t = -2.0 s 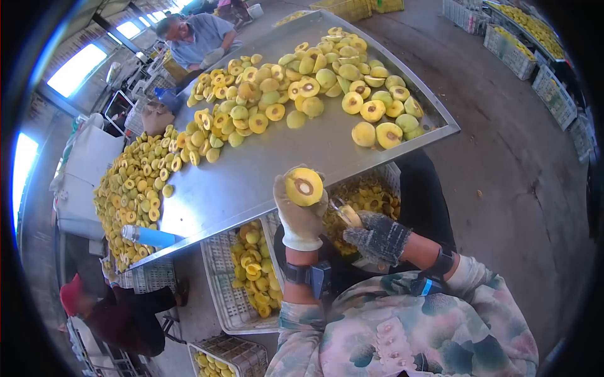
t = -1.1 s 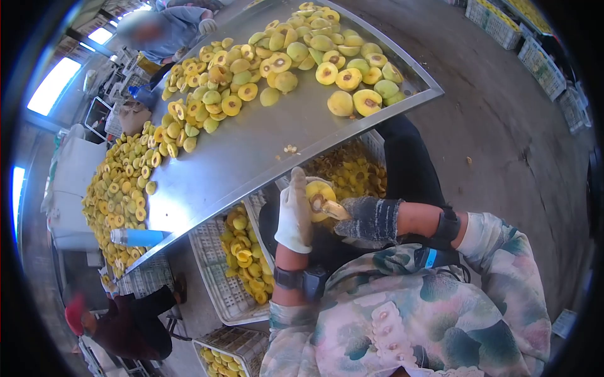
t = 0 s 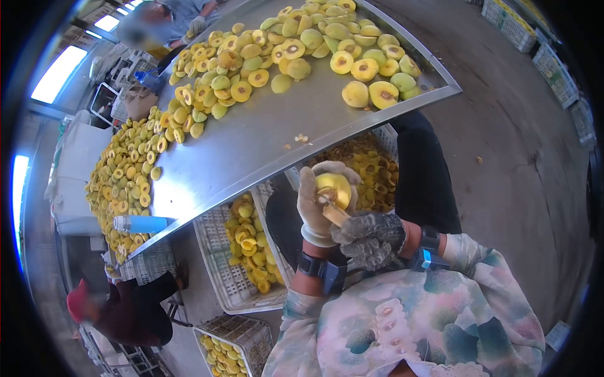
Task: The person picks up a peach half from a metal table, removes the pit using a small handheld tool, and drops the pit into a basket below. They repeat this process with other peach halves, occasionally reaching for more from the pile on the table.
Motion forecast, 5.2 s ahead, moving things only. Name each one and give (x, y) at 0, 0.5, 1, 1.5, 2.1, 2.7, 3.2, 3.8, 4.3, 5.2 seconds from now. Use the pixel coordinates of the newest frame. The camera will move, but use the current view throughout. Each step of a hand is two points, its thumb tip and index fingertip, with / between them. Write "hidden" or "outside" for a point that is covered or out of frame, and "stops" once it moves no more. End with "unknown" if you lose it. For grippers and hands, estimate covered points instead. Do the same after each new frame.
wooden-handled pitting knife: (334, 214) (371, 196) (402, 185) (347, 97) (328, 102) (351, 89) (325, 128) (319, 157) (329, 177) (350, 202)
yellow peach half: (355, 94) (355, 94) (356, 91) (320, 113) (313, 126) (296, 119) (286, 130) (304, 151) (316, 167) (258, 201)
yellow peach half with ragged edge: hidden hidden hidden hidden (322, 124) (323, 120) (336, 119) stops
left hand: (299, 171)/(342, 172) (230, 200)/(204, 190) (363, 101)/(351, 82) (298, 95)/(324, 97) (294, 105)/(321, 115) (300, 124)/(275, 100) (274, 128)/(272, 112) (278, 141)/(293, 128) (295, 146)/(314, 144) (235, 188)/(247, 186)
right hand: (351, 223)/(336, 233) (370, 207)/(367, 214) (399, 195)/(396, 200) (343, 125)/(339, 91) (320, 125)/(310, 116) (330, 101)/(333, 107) (321, 154)/(314, 154) (315, 179)/(316, 175) (325, 199)/(323, 191) (357, 206)/(350, 214)

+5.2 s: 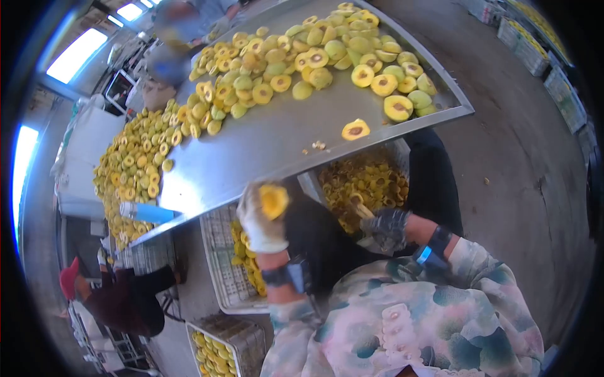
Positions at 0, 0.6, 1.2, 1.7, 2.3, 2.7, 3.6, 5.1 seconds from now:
wooden-handled pitting knife: (362, 210) (400, 201) (360, 175) (356, 196) (369, 218) (396, 197) (378, 154) (369, 187)
yellow peach half with ragged edge: (356, 130) (360, 121) (345, 156) (353, 177) hidden hidden hidden hidden
large yellow peach half: (398, 107) (398, 107) (398, 107) (398, 107) (398, 107) (398, 107) (356, 141) (332, 173)
left hand: (252, 186)/(263, 185) (364, 128)/(348, 117) (323, 139)/(337, 135) (326, 155)/(345, 158) (256, 192)/(245, 185) (382, 107)/(369, 84) (351, 126)/(352, 122) (321, 164)/(321, 153)
right hand: (369, 214)/(361, 222) (395, 211)/(392, 215) (356, 198)/(358, 192) (351, 219)/(346, 218) (365, 232)/(371, 232) (391, 213)/(390, 215) (370, 175)/(367, 175) (367, 210)/(362, 208)

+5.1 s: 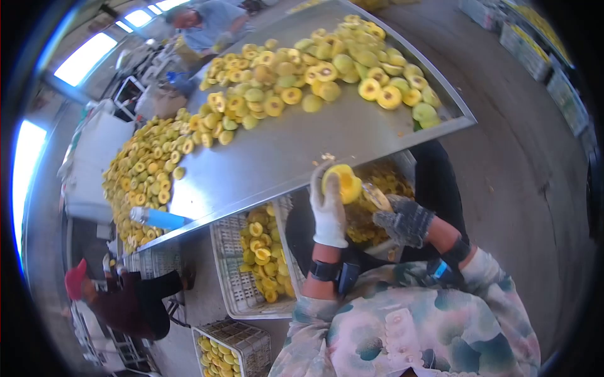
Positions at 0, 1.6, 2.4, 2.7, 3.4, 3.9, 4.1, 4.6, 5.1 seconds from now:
wooden-handled pitting knife: (376, 197) (391, 46) (266, 57) (265, 62) (292, 90) (307, 87) (320, 91) (360, 127) (382, 141)
peach half with pale pit: hidden hidden hidden hidden (255, 108) (233, 106) (229, 111) (279, 134) (319, 149)
heap of peach halves: (269, 81) (269, 81) (262, 107) (272, 111) (305, 136) (297, 129) stops
left hand: (332, 176)/(330, 165) (71, 175)/(68, 170) (201, 124)/(198, 115) (224, 105)/(225, 103) (260, 107)/(250, 105) (236, 100)/(228, 99) (224, 109)/(224, 104) (250, 130)/(277, 116) (292, 138)/(316, 129)
right hand: (374, 219)/(370, 217) (392, 65)/(393, 67) (267, 63)/(268, 53) (267, 70)/(262, 62) (298, 93)/(292, 84) (310, 98)/(307, 83) (322, 107)/(323, 93) (357, 139)/(356, 126) (377, 152)/(373, 139)

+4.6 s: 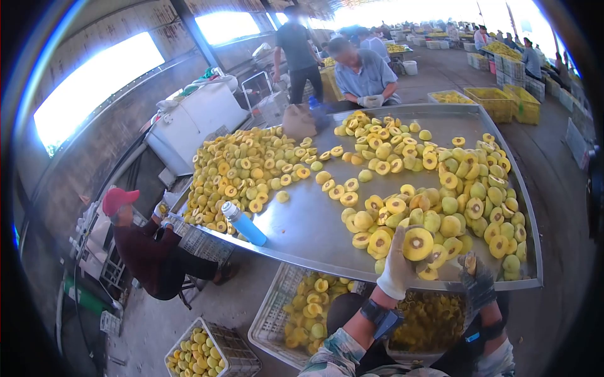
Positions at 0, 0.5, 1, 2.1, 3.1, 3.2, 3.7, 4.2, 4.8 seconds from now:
wooden-handled pitting knife: (469, 263) (476, 281) (471, 271) (472, 259) (554, 228) (562, 227) (566, 238) (549, 261) (526, 276)
peach half with pale pit: (417, 244) (438, 272) (444, 283) (436, 295) (447, 279) (440, 268) (413, 242) (428, 253) (439, 256)
left hand: (398, 227)/(422, 227) (426, 255)/(444, 254) (432, 265)/(451, 268) (425, 276)/(442, 278) (442, 267)/(455, 267) (430, 255)/(443, 253) (415, 241)/(408, 226) (430, 251)/(429, 238) (441, 259)/(444, 245)
right hand: (462, 272)/(467, 261) (468, 288)/(472, 276) (462, 280)/(467, 270) (462, 269)/(468, 257) (551, 232)/(554, 229) (552, 236)/(556, 236) (560, 244)/(561, 245) (541, 269)/(541, 269) (518, 286)/(519, 281)

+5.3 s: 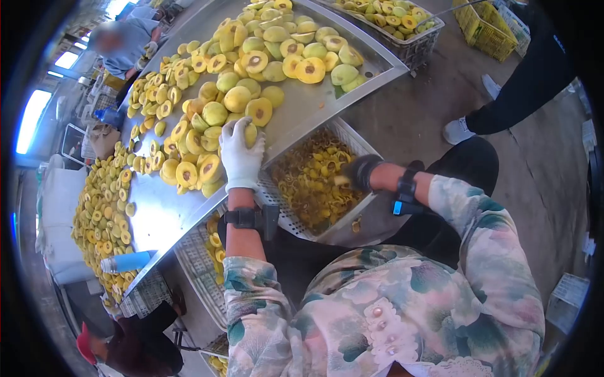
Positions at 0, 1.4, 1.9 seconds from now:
left hand: (259, 137)/(249, 119) (271, 143)/(261, 122) (287, 126)/(267, 108)
right hand: (345, 189)/(342, 177) (366, 57)/(367, 55) (414, 92)/(409, 84)

